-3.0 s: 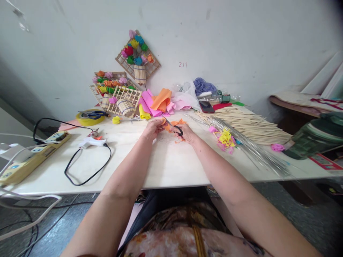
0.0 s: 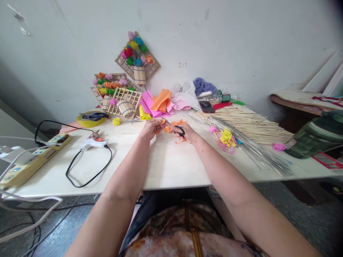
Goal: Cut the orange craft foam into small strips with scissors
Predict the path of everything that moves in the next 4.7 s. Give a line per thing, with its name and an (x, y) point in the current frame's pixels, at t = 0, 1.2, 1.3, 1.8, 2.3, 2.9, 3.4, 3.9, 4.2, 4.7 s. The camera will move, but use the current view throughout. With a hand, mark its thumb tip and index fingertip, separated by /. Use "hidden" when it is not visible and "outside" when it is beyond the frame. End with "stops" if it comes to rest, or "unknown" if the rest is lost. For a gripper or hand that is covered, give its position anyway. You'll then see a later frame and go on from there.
black-handled scissors: (175, 128) (184, 123) (187, 123) (188, 121) (189, 119) (186, 121) (186, 120) (186, 119) (182, 121) (178, 121)
small orange craft foam piece: (163, 122) (168, 124) (169, 125) (156, 129) (156, 128) (149, 130) stops
small orange craft foam piece: hidden hidden hidden (171, 127) (171, 127) (171, 127) (172, 125) (177, 125) (176, 125) (165, 116)
left hand: (164, 120)/(163, 121) (169, 123)/(168, 123) (171, 124)/(170, 124) (161, 122)/(159, 123) (160, 124)/(160, 125) (168, 127)/(168, 127) (172, 124)/(168, 126) (178, 125)/(175, 124) (178, 131)/(175, 127) (169, 118)/(165, 121)
right hand: (170, 127)/(172, 132) (178, 125)/(183, 128) (181, 124)/(187, 127) (184, 125)/(185, 125) (187, 120)/(185, 121) (181, 126)/(181, 121) (181, 123)/(182, 119) (180, 124)/(182, 118) (178, 127)/(178, 120) (175, 123)/(175, 125)

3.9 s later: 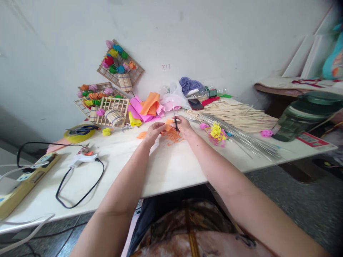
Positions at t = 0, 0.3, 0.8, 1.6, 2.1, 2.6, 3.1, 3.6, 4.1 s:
black-handled scissors: (175, 120) (171, 122) (168, 123) (163, 128) stops
small orange craft foam piece: (168, 127) (166, 127) (154, 120) stops
left hand: (168, 127)/(166, 126) (169, 133)/(166, 130) (159, 121)/(155, 125) (153, 122)/(151, 121) stops
right hand: (170, 125)/(172, 119) (168, 129)/(168, 122) (165, 125)/(166, 127) (160, 129)/(163, 133) stops

